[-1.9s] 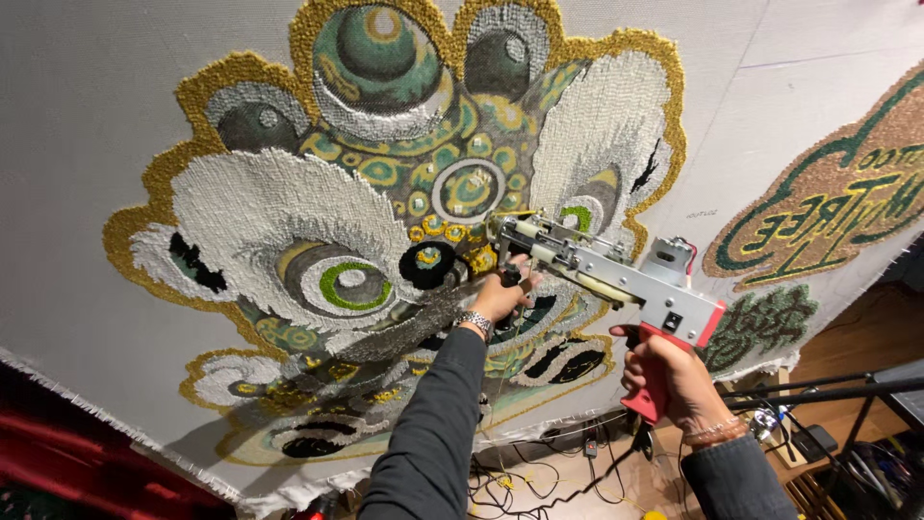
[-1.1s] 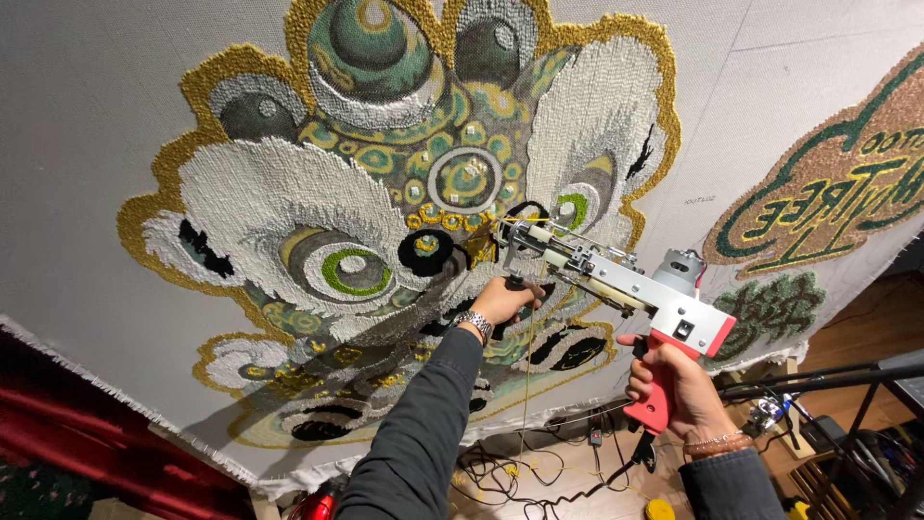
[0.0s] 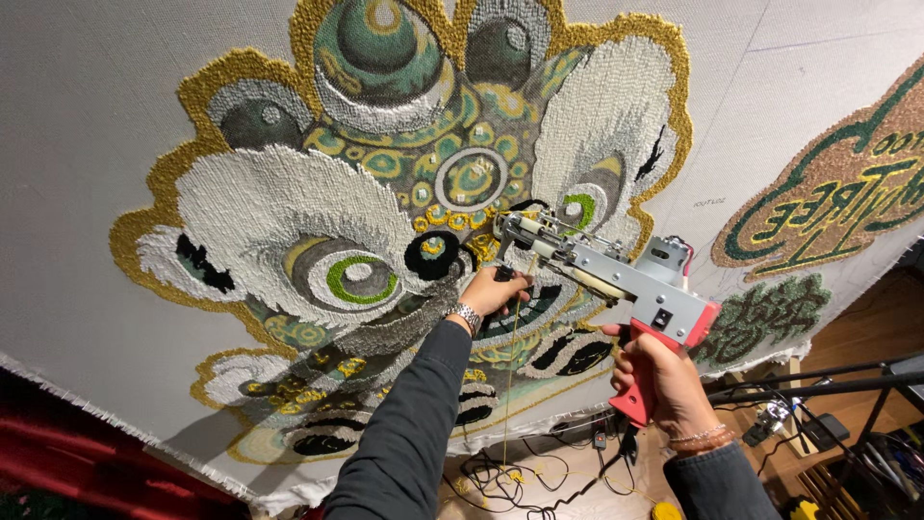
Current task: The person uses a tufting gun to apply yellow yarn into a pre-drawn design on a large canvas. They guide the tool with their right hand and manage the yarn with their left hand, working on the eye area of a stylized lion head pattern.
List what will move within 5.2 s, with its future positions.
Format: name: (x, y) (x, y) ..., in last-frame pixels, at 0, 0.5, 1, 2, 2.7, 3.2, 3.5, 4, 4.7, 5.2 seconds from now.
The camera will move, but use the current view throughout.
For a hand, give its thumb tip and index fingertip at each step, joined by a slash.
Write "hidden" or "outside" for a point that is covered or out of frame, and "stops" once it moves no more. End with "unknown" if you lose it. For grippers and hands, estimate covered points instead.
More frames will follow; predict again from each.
silver and red tufting gun: (615, 279) (635, 300) (630, 297) (625, 290) (591, 273) (581, 278) (584, 280) (583, 278) (584, 276) (590, 274)
left hand: (527, 280)/(525, 285) (540, 302)/(532, 316) (533, 298)/(525, 311) (532, 291)/(524, 301) (499, 268)/(490, 274) (481, 272)/(466, 274) (484, 270)/(466, 275) (483, 262)/(469, 265) (486, 262)/(470, 266) (491, 257)/(478, 259)
right hand: (633, 342)/(607, 334) (664, 369)/(634, 357) (654, 365)/(625, 352) (648, 357)/(620, 344) (583, 330)/(563, 317) (568, 333)/(550, 325) (572, 337)/(551, 327) (568, 335)/(559, 334) (574, 336)/(561, 332) (579, 332)/(569, 330)

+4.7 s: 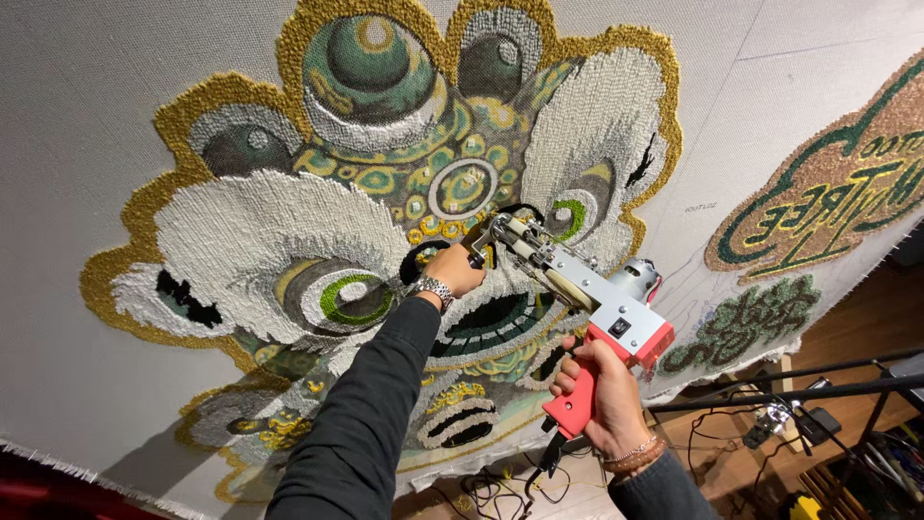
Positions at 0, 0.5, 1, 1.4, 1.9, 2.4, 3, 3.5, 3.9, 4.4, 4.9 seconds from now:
silver and red tufting gun: (585, 286) (590, 284) (595, 282) (593, 285) (580, 289) (574, 281) (586, 276) (589, 276) (590, 279) (654, 266) (679, 300)
left hand: (484, 275)/(467, 280) (488, 270)/(474, 273) (494, 265)/(481, 270) (500, 264)/(483, 266) (501, 258)/(486, 272) (504, 250)/(489, 257) (511, 249)/(494, 259) (511, 249)/(493, 261) (515, 255)/(486, 257) (565, 277)/(573, 278) (571, 309)/(576, 308)
right hand: (580, 349)/(566, 346) (585, 346)/(574, 343) (590, 345)/(579, 340) (598, 346)/(596, 349) (591, 351)/(597, 317) (615, 344)/(621, 325) (636, 331)/(638, 292) (638, 333)/(639, 291) (641, 336)/(631, 280) (698, 335)/(687, 304) (727, 367)/(715, 370)

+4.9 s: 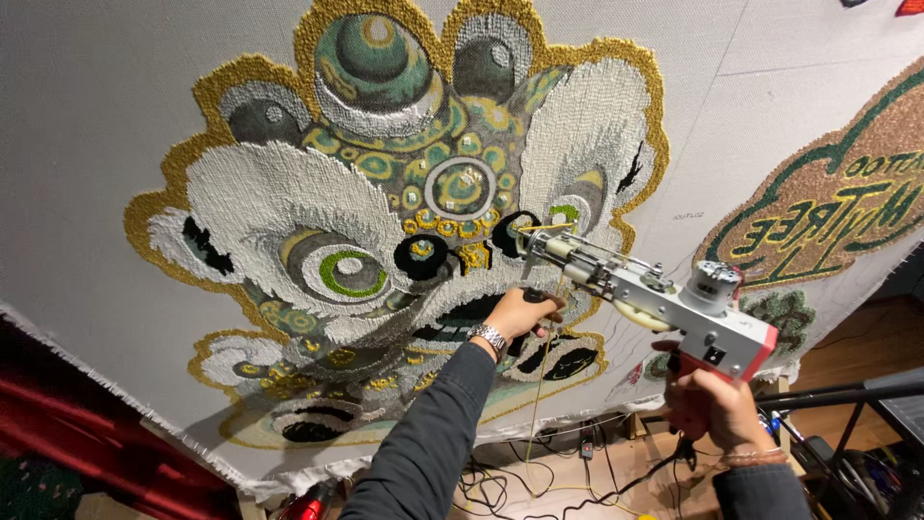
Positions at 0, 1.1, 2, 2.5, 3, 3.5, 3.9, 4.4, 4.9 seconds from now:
silver and red tufting gun: (658, 305) (631, 313) (622, 316) (618, 315) (620, 319) (635, 323) (637, 326) (643, 313) (655, 291)
left hand: (556, 305)/(561, 306) (475, 227)/(473, 224) (479, 220)/(467, 223) (480, 236)/(471, 219) (486, 235)/(481, 235) (483, 227)/(481, 233) (485, 223)/(482, 230) (485, 236)/(478, 235) (485, 223)/(481, 226)
right hand: (696, 373)/(686, 375) (650, 390)/(633, 367) (642, 393)/(635, 394) (636, 393)/(619, 372) (636, 395)/(616, 371) (648, 405)/(631, 387) (650, 408)/(629, 380) (662, 390)/(642, 372) (675, 369)/(644, 344)

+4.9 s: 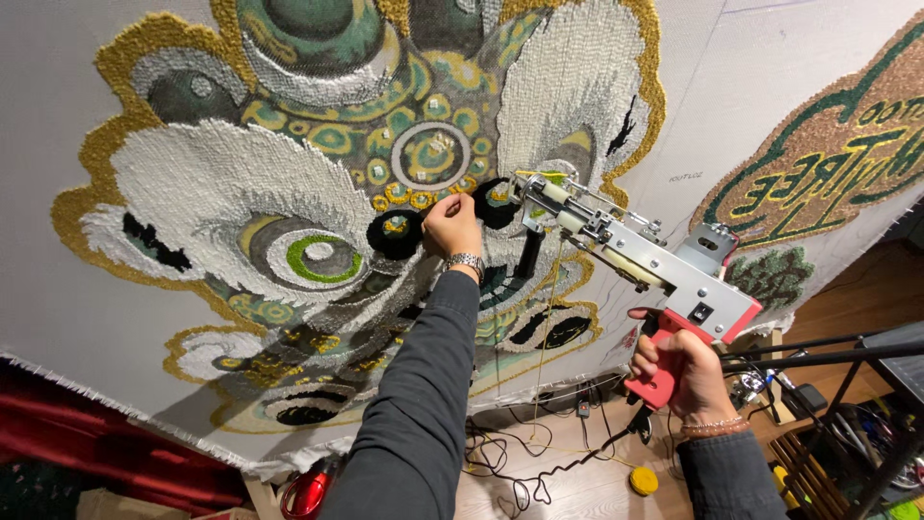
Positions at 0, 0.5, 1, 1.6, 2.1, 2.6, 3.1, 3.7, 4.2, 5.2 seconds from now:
silver and red tufting gun: (645, 260) (644, 264) (655, 276) (653, 280) (644, 284) (640, 289) (647, 291) (652, 297) (649, 295) (654, 301)
left hand: (463, 195)/(459, 198) (468, 202)/(466, 207) (486, 217)/(484, 217) (468, 195)/(465, 197) (469, 194)/(472, 203) (481, 214)/(481, 211) (471, 209)/(467, 209) (473, 195)/(470, 200) (474, 213)/(470, 208) (471, 203)/(472, 208)
right hand: (667, 342)/(635, 316) (664, 346)/(629, 318) (671, 354)/(637, 329) (669, 360)/(636, 331) (662, 367)/(630, 340) (659, 370)/(626, 342) (665, 371)/(633, 345) (669, 376)/(638, 351) (667, 375)/(635, 349) (673, 381)/(643, 355)

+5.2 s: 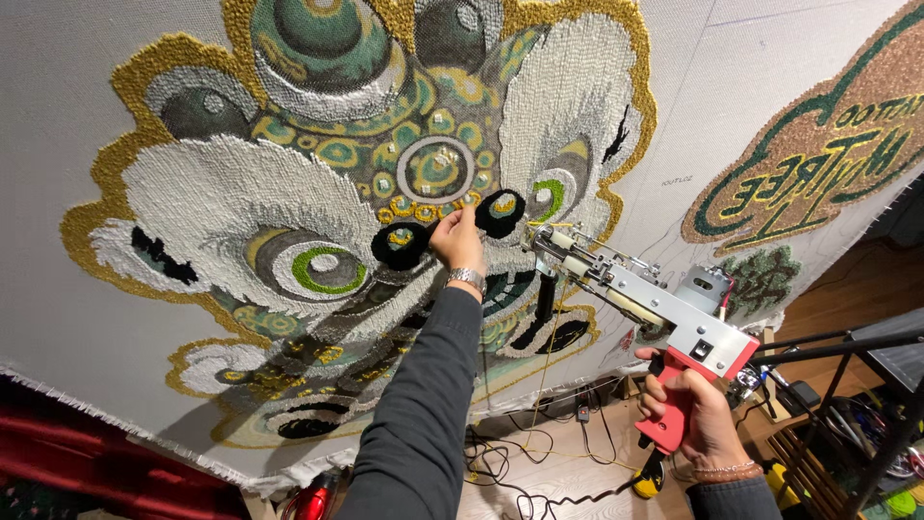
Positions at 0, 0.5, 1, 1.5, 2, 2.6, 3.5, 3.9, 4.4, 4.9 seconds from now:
silver and red tufting gun: (651, 300) (651, 299) (656, 298) (652, 296) (630, 277) (619, 267) (612, 261) (581, 237) (565, 232) (572, 239)
left hand: (469, 208)/(469, 214) (467, 221)/(464, 222) (468, 208)/(467, 211) (484, 227)/(477, 230) (544, 287)/(538, 277) (519, 284)/(524, 290) (524, 278)/(517, 287) (499, 257)/(491, 263) (479, 244)/(471, 248) (472, 244)/(455, 239)
right hand: (673, 378)/(642, 354) (674, 379)/(641, 352) (678, 379)/(647, 352) (674, 376)/(641, 351) (678, 359)/(633, 338) (654, 342)/(621, 322) (643, 334)/(610, 316) (618, 291)/(616, 255) (632, 240)/(607, 206) (634, 260)/(612, 223)

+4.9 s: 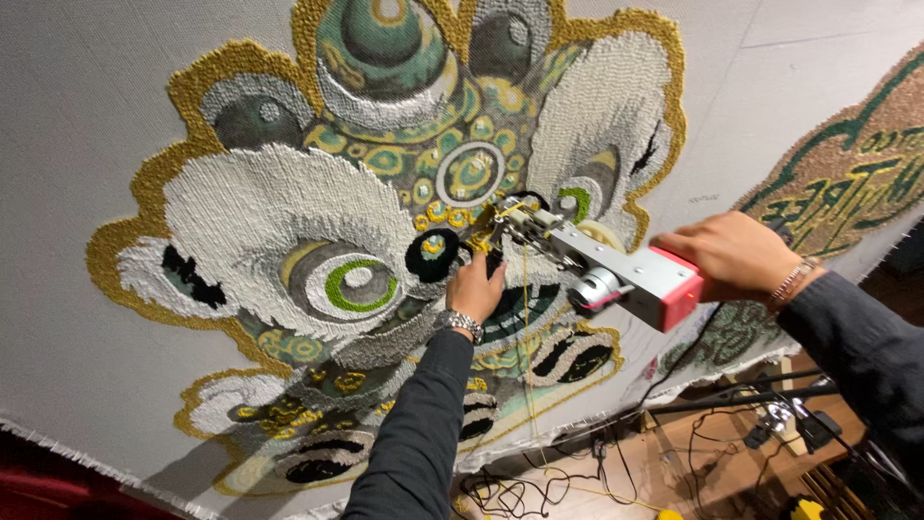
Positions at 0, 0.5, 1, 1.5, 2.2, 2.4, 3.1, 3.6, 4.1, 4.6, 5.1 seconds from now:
silver and red tufting gun: (606, 260) (609, 272) (607, 270) (609, 267) (606, 264) (603, 264) (619, 272) (661, 286) (655, 297) (642, 292) (624, 279)
left hand: (503, 265)/(483, 261) (502, 270)/(482, 259) (496, 269)/(478, 262) (497, 263)/(476, 262) (490, 257)/(470, 258) (488, 257)/(468, 258) (504, 275)/(493, 276) (571, 299)/(568, 302) (555, 307)/(549, 317) (541, 309)/(539, 319) (531, 287)/(523, 296)
right hand: (675, 279)/(650, 243) (680, 296)/(656, 256) (675, 279)/(656, 258) (659, 310)/(658, 276) (646, 311)/(650, 299) (638, 313)/(632, 289) (637, 338)/(638, 332) (706, 359)/(667, 338) (689, 369)/(652, 352) (674, 365)/(637, 349) (646, 349)/(614, 336)

